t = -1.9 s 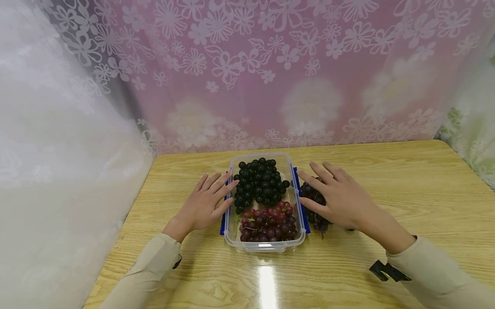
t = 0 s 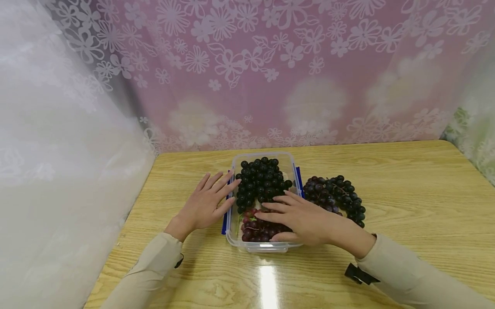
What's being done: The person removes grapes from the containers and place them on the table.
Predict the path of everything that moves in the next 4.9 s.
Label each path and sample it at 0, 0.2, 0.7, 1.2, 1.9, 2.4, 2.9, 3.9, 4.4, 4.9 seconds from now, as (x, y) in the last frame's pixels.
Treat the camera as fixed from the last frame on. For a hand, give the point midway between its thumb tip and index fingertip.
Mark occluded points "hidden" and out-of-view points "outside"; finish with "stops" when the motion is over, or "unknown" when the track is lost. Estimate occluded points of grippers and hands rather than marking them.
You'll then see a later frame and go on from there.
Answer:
dark red grape bunch: (268, 230) (268, 230) (268, 230) (268, 230) (267, 230) (267, 231) (268, 229) (267, 221) (269, 212) (276, 199)
right hand: (269, 226) (269, 227) (268, 227) (273, 233) (273, 235) (273, 230) (272, 224) (269, 209) (273, 199) (282, 184)

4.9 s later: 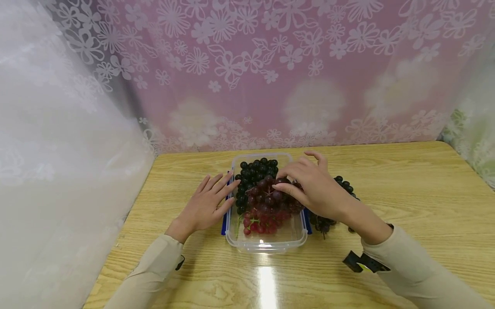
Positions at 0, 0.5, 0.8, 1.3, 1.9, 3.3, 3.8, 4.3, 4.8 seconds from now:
dark red grape bunch: (275, 199) (292, 182) (311, 172) (343, 164) (366, 170) (376, 198) (377, 199) (378, 205) (379, 206)
right hand: (281, 185) (301, 166) (319, 156) (352, 146) (374, 153) (383, 179) (381, 181) (382, 186) (383, 187)

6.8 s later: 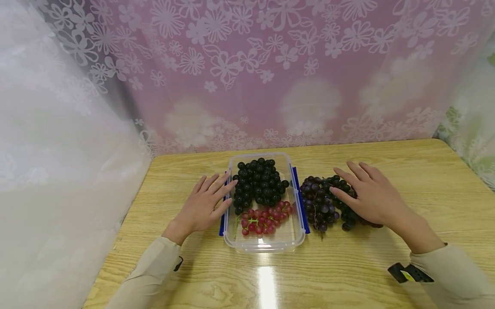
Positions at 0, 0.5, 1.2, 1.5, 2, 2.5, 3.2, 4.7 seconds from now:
right hand: (338, 181) (321, 183) unknown

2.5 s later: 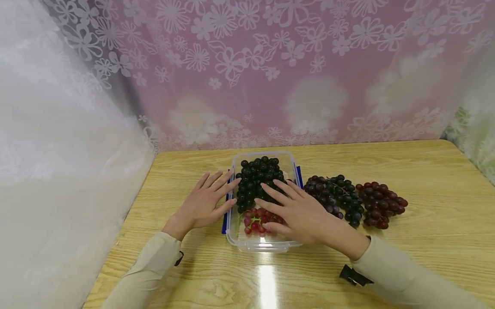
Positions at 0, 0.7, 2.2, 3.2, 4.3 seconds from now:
right hand: (265, 213) (265, 219) (267, 221) (266, 219) (271, 221)

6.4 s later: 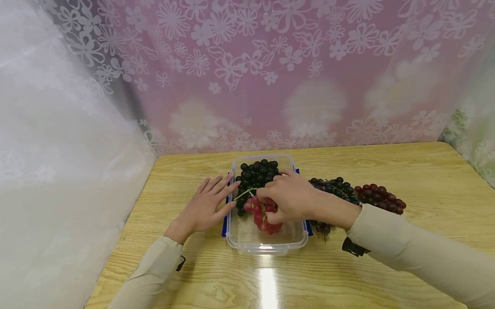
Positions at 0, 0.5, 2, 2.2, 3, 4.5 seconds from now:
pink-red grape bunch: (265, 214) (279, 193) (389, 171) (397, 172) hidden (411, 204)
right hand: (272, 210) (287, 190) (398, 161) (407, 162) unknown

